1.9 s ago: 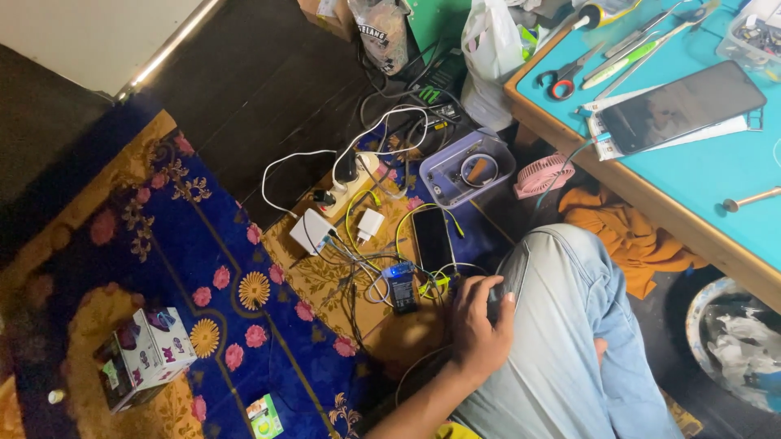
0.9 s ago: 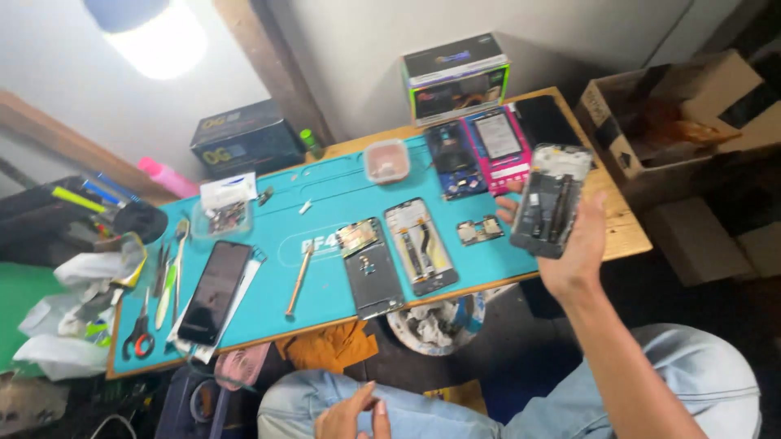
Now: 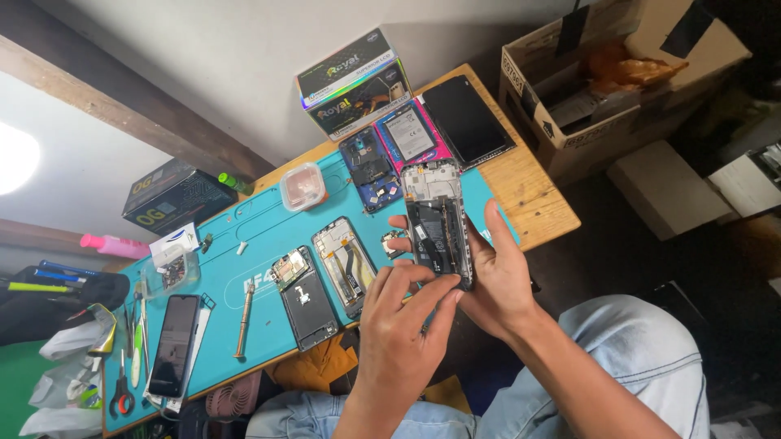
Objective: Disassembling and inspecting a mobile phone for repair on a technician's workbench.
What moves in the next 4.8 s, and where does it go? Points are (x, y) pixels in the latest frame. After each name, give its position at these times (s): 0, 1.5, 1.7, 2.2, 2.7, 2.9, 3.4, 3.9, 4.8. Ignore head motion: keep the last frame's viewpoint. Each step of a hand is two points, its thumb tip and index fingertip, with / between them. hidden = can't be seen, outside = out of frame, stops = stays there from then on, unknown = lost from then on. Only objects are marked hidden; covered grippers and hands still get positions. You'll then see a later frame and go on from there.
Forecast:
phone frame with battery: (437, 224) (431, 235) (436, 232) (440, 231) (437, 234) (442, 230) (490, 193) (487, 192) (460, 203)
small black speaker module: (444, 279) (445, 293) (441, 284) (393, 283) (387, 297) (376, 299) (366, 285) (352, 171) (363, 170)
left hand: (454, 287)/(454, 277) (461, 305)/(450, 290) (447, 293)/(440, 273) (382, 297)/(378, 272) (374, 318)/(369, 293) (359, 315)/(355, 293) (364, 293)/(354, 286) (353, 173)/(345, 167) (398, 219)/(403, 220)
right hand: (490, 200)/(404, 211) (452, 214)/(396, 224) (461, 210)/(404, 216) (466, 206)/(409, 211) (475, 201)/(407, 213) (489, 195)/(413, 208) (547, 174)/(472, 160) (542, 168)/(468, 162) (514, 176)/(439, 184)

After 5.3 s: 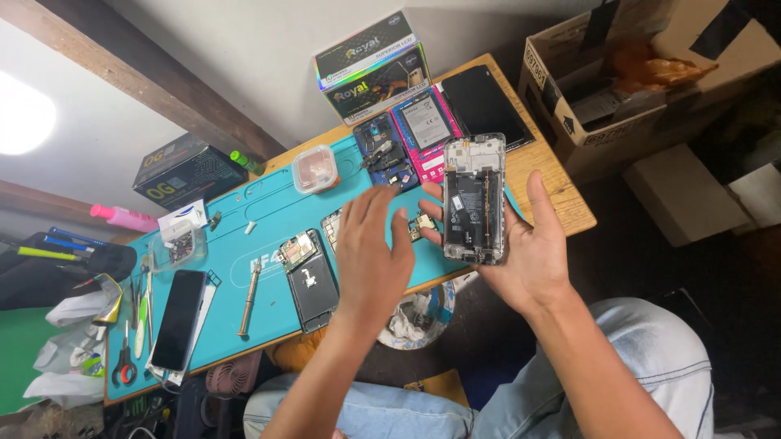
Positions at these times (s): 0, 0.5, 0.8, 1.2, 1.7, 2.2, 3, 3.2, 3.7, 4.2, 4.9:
phone frame with battery: (473, 199) (485, 191) (486, 188) (485, 189) (485, 189) (486, 188) (481, 194) (484, 194) (483, 192) (464, 202) (484, 194)
left hand: (400, 210)/(401, 191) (411, 175)/(388, 142) (413, 176)/(387, 142) (415, 176)/(387, 142) (417, 175)/(387, 142) (383, 151)/(389, 138) (464, 248)/(465, 246) (460, 258)/(463, 256) (458, 260)/(457, 250) (439, 215)/(442, 207) (457, 307)/(462, 306)
right hand: (536, 172)/(454, 176) (550, 165)/(461, 165) (553, 163)/(465, 162) (554, 163)/(465, 162) (555, 164)/(464, 161) (554, 163)/(462, 164) (546, 167)/(453, 172) (550, 169)/(460, 169) (550, 169)/(457, 168) (521, 167)/(469, 173) (517, 175)/(460, 164)

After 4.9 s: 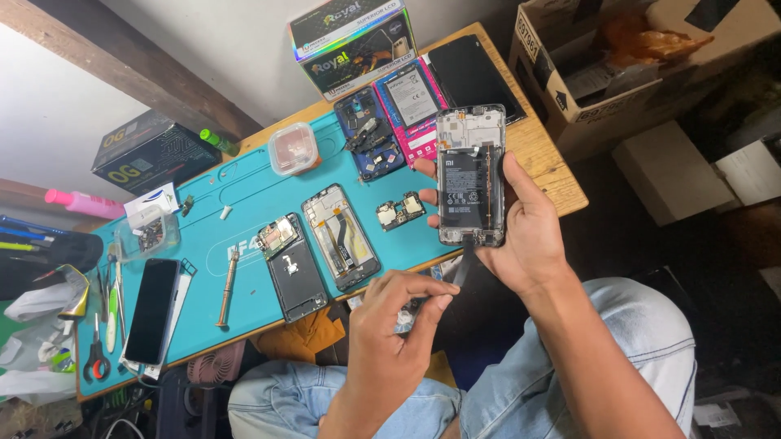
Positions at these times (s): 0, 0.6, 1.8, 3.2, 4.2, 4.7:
phone frame with battery: (471, 176) (458, 180) (464, 178) (393, 230) (454, 220) (435, 248)
left hand: (443, 296)/(449, 294) (447, 260)/(446, 252) (442, 253)/(439, 253) (340, 275)/(349, 267) (245, 335)/(247, 340) (194, 361)/(202, 353)
right hand: (506, 155)/(446, 143) (507, 157)/(426, 159) (525, 153)/(438, 151) (481, 180)/(406, 204) (451, 248)/(441, 191) (435, 259)/(424, 217)

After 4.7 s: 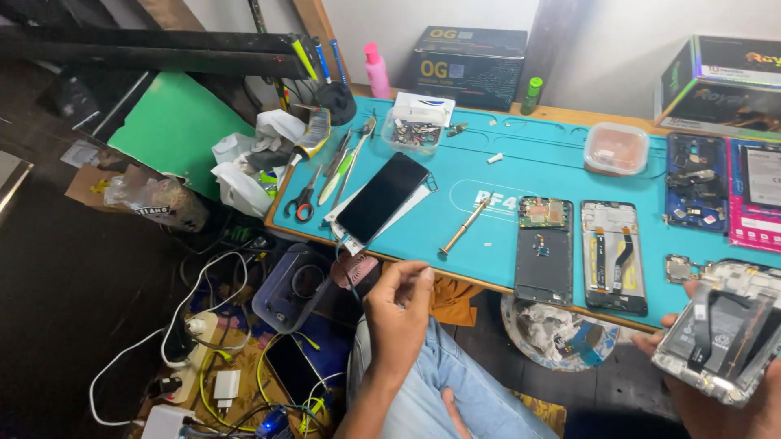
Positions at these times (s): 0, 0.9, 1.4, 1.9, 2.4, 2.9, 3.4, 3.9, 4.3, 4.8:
phone frame with battery: (725, 332) (700, 317) (683, 308) (678, 361) (679, 421) (732, 402) (709, 358) (681, 335) (675, 341) (669, 344)
metal tweezers: (337, 154) (346, 135) (347, 130) (561, 285) (551, 323) (575, 322) (602, 321) (633, 319) (651, 301) (647, 303)
round waste bin with scraps: (559, 332) (559, 332) (559, 332) (559, 332) (559, 332) (535, 326) (537, 363) (568, 379) stops
left hand: (426, 271)/(429, 268) (352, 157)/(349, 155) (349, 147)/(351, 147) (584, 305)/(571, 331) (586, 354)/(574, 360) (488, 314)/(483, 291) (494, 355)/(490, 331) (617, 321)/(615, 326) (631, 303)/(630, 305) (628, 303)/(626, 303)

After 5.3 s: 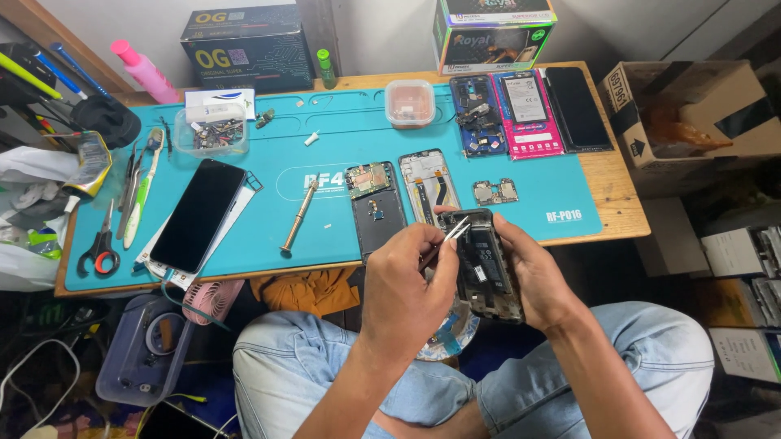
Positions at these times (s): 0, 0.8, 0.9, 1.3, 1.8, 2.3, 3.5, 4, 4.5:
phone frame with battery: (484, 265) (484, 281) (483, 284) (487, 274) (467, 273) (450, 281) (484, 261) (490, 259) (488, 269)
metal tweezers: (448, 239) (444, 258) (445, 259) (387, 245) (271, 212) (260, 231) stops
left hand: (444, 243)/(445, 247) (448, 263)/(441, 264) (448, 264)/(442, 265) (377, 260)/(383, 256) (281, 225)/(274, 209) (437, 289)/(445, 260) (446, 315)/(449, 293) (428, 316)/(436, 281) (446, 321)/(453, 318)
right hand: (487, 199)/(441, 225) (484, 239)/(435, 222) (485, 240)/(435, 222) (503, 229)/(458, 210) (466, 246)/(441, 210) (440, 304)/(444, 217) (468, 269)/(498, 230) (475, 285)/(506, 222) (473, 289)/(500, 227)

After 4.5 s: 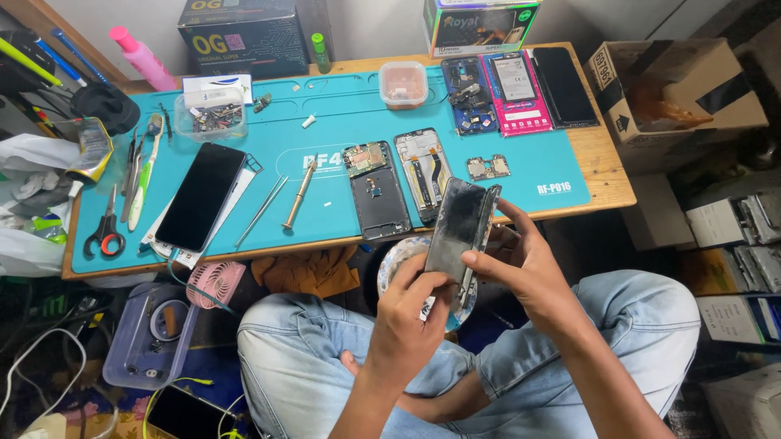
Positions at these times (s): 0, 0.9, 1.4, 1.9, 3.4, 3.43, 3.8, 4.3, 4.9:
phone frame with battery: (482, 238) (480, 260) (488, 254) (491, 254) (531, 236) (531, 237) (536, 236) (523, 239) (516, 230)
cracked phone screen panel: (455, 230) (438, 249) (448, 243) (446, 236) (441, 269) (441, 271) stops
left hand: (444, 285)/(450, 281) (434, 284)/(440, 273) (447, 307)/(447, 298) (453, 296)/(442, 308) (433, 265)/(428, 268) (433, 264)/(428, 272) (435, 263)/(429, 276) stops
right hand: (468, 255)/(492, 199) (478, 269)/(471, 220) (482, 264)/(477, 217) (483, 287)/(482, 212) (568, 241)/(492, 195) (570, 241)/(492, 197) (579, 238)/(491, 202) (559, 218)/(496, 198) (549, 213)/(493, 209)

